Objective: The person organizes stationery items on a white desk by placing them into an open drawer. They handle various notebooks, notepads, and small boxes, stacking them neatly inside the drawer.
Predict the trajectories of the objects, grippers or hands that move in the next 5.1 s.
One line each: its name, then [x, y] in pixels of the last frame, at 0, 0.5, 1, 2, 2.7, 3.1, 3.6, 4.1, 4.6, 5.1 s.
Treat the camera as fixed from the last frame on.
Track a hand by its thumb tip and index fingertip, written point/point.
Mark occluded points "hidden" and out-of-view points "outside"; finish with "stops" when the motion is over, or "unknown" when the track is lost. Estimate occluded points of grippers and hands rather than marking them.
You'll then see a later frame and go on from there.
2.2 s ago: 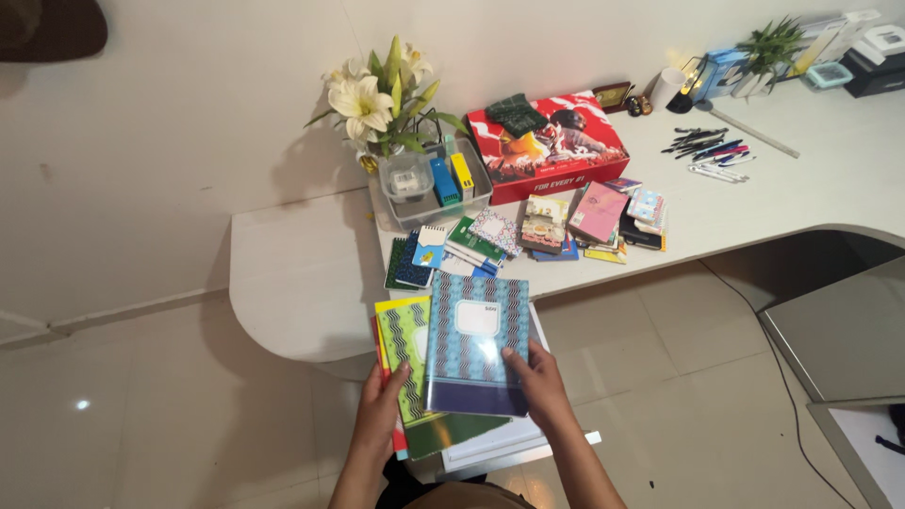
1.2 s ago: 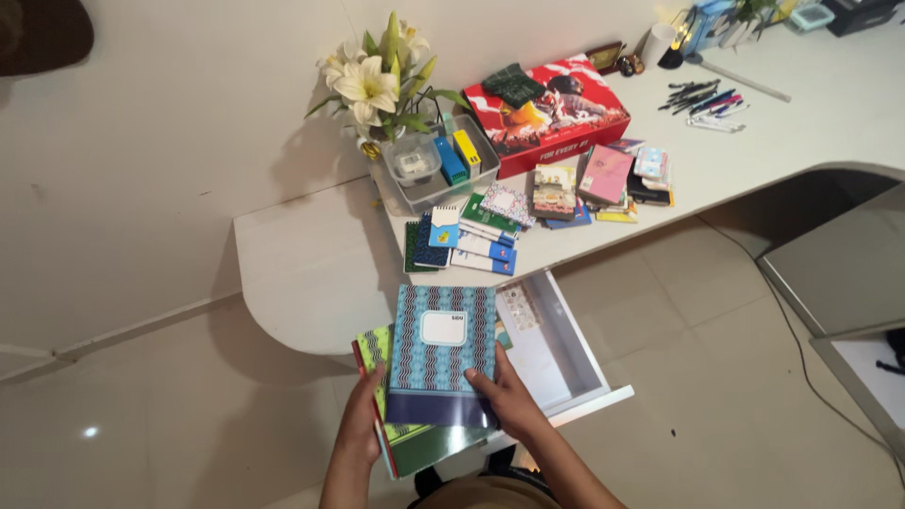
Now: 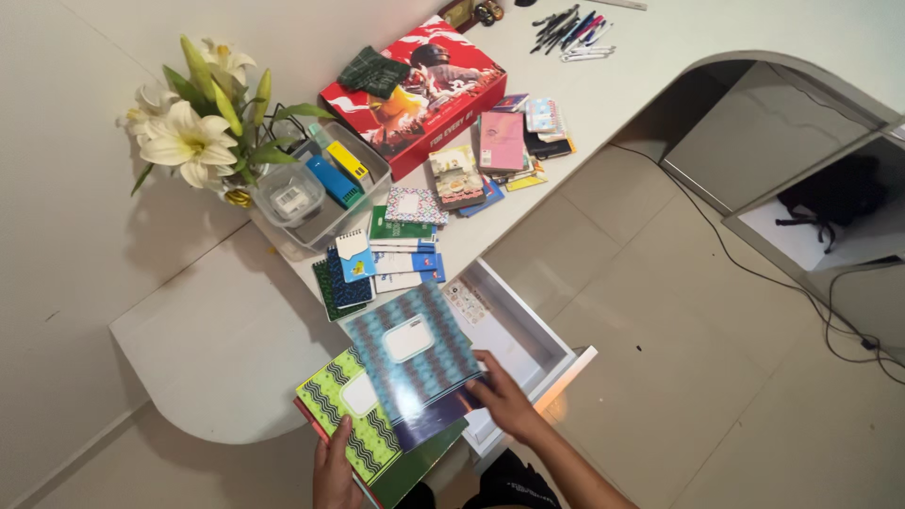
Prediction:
blue patterned notebook: [417, 362] [484, 343] [462, 333] [434, 331] [437, 335] [430, 339] stops
green patterned notebook: [365, 424] [316, 387] [307, 391] [317, 407] [317, 419] [329, 421] [350, 397] [347, 395] [425, 359] [503, 337]
Hot Wheels notebook: [307, 411] [245, 387] [239, 385] [249, 401] [249, 414] [261, 416] [275, 402] [293, 384] [291, 383] [336, 354]
left hand: [346, 418]/[352, 407] [278, 395]/[288, 383] [272, 391]/[280, 385] [285, 409]/[282, 396] [294, 412]/[290, 399] [296, 415]/[294, 402] [316, 390]/[324, 381] [293, 390]/[316, 381] [249, 376]/[274, 362] [292, 349]/[310, 337]
right hand: [467, 381]/[463, 359] [508, 377]/[510, 369] [489, 352]/[487, 343] [451, 334]/[480, 318] [460, 343]/[459, 342] [459, 353]/[465, 343] [454, 377]/[441, 380] [392, 421]/[394, 408] [459, 398]/[457, 391] [522, 382]/[527, 356]

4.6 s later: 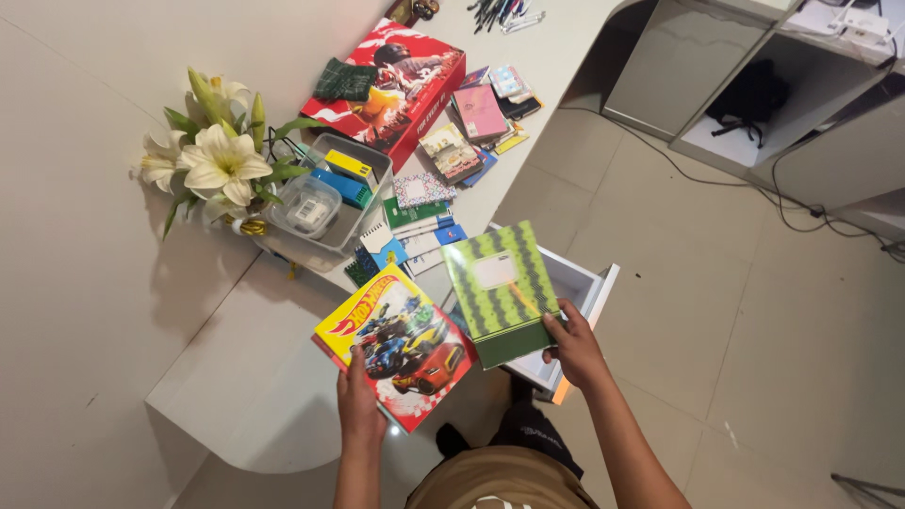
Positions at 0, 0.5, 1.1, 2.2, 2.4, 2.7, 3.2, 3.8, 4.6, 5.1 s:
green patterned notebook: [503, 293] [558, 260] [540, 286] [487, 290] [478, 296] [471, 301] [468, 306] stops
Hot Wheels notebook: [394, 346] [423, 312] [429, 292] [414, 323] [411, 332] [406, 355] [402, 369] [418, 336] [486, 267] [499, 256]
red and teal bunny notebook: hidden hidden [451, 354] [471, 344] [471, 354] [472, 372] [469, 387] [479, 357] [494, 330] [505, 318]
left hand: [357, 348]/[370, 335] [385, 316]/[392, 306] [393, 301]/[397, 294] [378, 338]/[384, 330] [374, 349]/[382, 340] [366, 373]/[377, 364] [357, 385]/[367, 377] [381, 350]/[388, 344] [449, 275]/[457, 266] [468, 261]/[464, 251]
right hand: [546, 316]/[540, 313] [591, 289]/[585, 270] [575, 301]/[568, 288] [519, 284]/[509, 274] [504, 285]/[496, 274] [487, 288]/[484, 270] [482, 291]/[486, 264] [500, 293]/[499, 288] [555, 251]/[536, 254] [554, 255]/[542, 253]

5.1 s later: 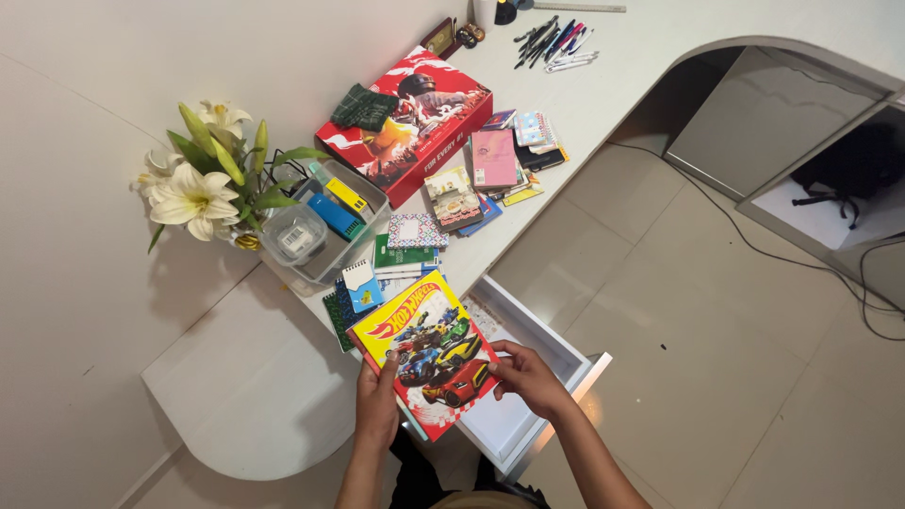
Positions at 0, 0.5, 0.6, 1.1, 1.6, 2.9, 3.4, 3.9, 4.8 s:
Hot Wheels notebook: [427, 353] [434, 356] [443, 349] [502, 335] [473, 347] [439, 356] [439, 354] [425, 336] [425, 336]
red and teal bunny notebook: [414, 424] [381, 371] [375, 373] [334, 372] [305, 376] [310, 383] [326, 391] [371, 370] [454, 382]
left hand: [392, 353]/[396, 337] [374, 359]/[374, 345] [357, 364]/[360, 352] [303, 374]/[308, 363] [273, 378]/[278, 366] [284, 376]/[291, 373] [302, 382]/[309, 378] [342, 367]/[350, 358] [393, 392]/[390, 381]
right hand: [489, 364]/[481, 356] [491, 362]/[484, 356] [500, 355]/[495, 346] [544, 346]/[542, 337] [509, 351]/[504, 342] [447, 352]/[467, 332] [456, 342]/[469, 324] [443, 375]/[427, 376] [500, 394]/[502, 379]

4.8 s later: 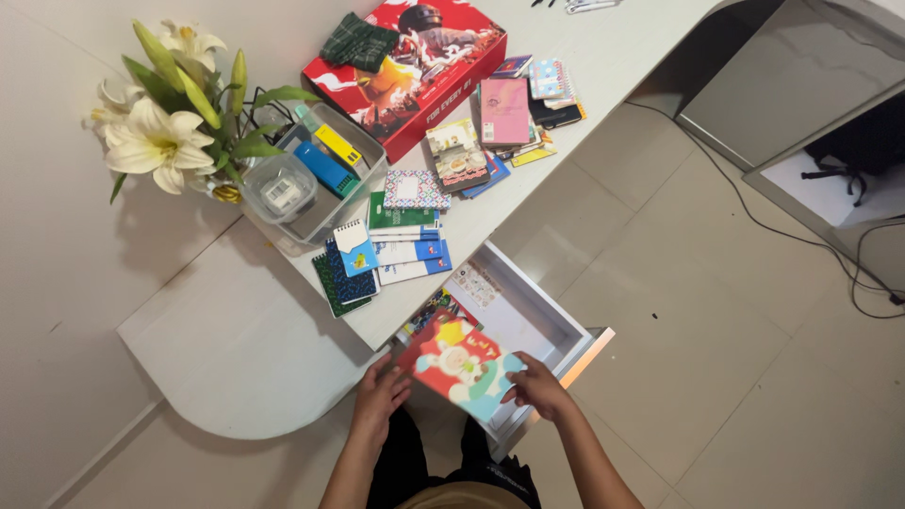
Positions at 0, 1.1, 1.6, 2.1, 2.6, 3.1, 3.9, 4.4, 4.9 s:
red and teal bunny notebook: [461, 363] [485, 317] [465, 311] [449, 321] [448, 325] stops
left hand: [395, 371]/[391, 358] [343, 377]/[343, 363] [328, 365]/[332, 355] [323, 361]/[329, 353] [320, 371]/[326, 359] [321, 375]/[326, 363] [406, 372]/[409, 358] [415, 378]/[420, 363] [431, 387]/[431, 373]
right hand: [508, 375]/[509, 357] [511, 326]/[512, 315] [490, 310]/[486, 304] [473, 314]/[471, 301] [460, 323]/[461, 303] [459, 318]/[468, 297] [508, 387]/[508, 381] [537, 399]/[537, 393] [560, 391]/[557, 375]

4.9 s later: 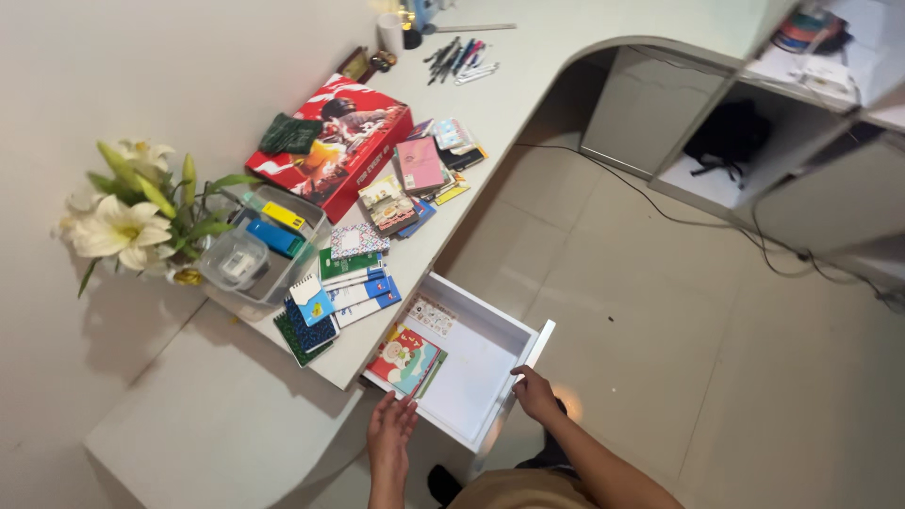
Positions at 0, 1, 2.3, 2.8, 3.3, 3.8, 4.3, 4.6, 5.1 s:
left hand: [394, 404]/[393, 395] [463, 334]/[461, 330] [507, 224]/[498, 230] [479, 202]/[479, 207] [404, 241]/[406, 246] [386, 285]/[403, 297] [383, 285]/[402, 293] [392, 279]/[400, 284] [383, 264]/[386, 267]
right hand: [515, 383]/[510, 371] [553, 293]/[548, 279] [550, 162]/[544, 166] [527, 153]/[519, 158] [480, 155]/[472, 160] [460, 156]/[452, 162] [465, 159]/[460, 166] stops

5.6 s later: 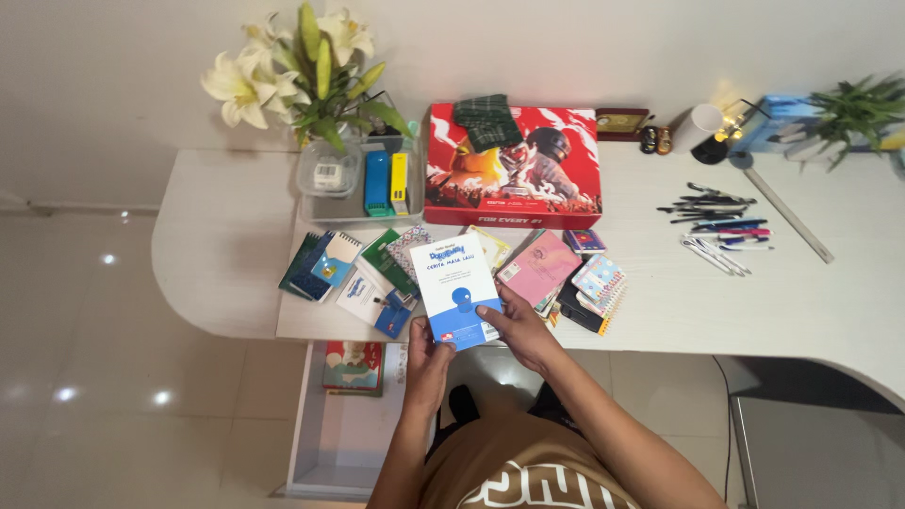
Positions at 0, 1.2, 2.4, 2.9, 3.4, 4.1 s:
white and blue Doraemon book: [458, 291] [579, 389] [441, 448] [368, 455] [360, 443] [322, 470]
left hand: [446, 336]/[439, 314] [600, 436]/[601, 406] [394, 481]/[392, 450] [323, 473]/[315, 448] [309, 459]/[304, 424] [274, 481]/[285, 471]
right hand: [482, 309]/[474, 287] [619, 498]/[620, 454] [480, 495]/[469, 488] outside/[381, 503] [385, 458]/[377, 446] [341, 487]/[339, 475]

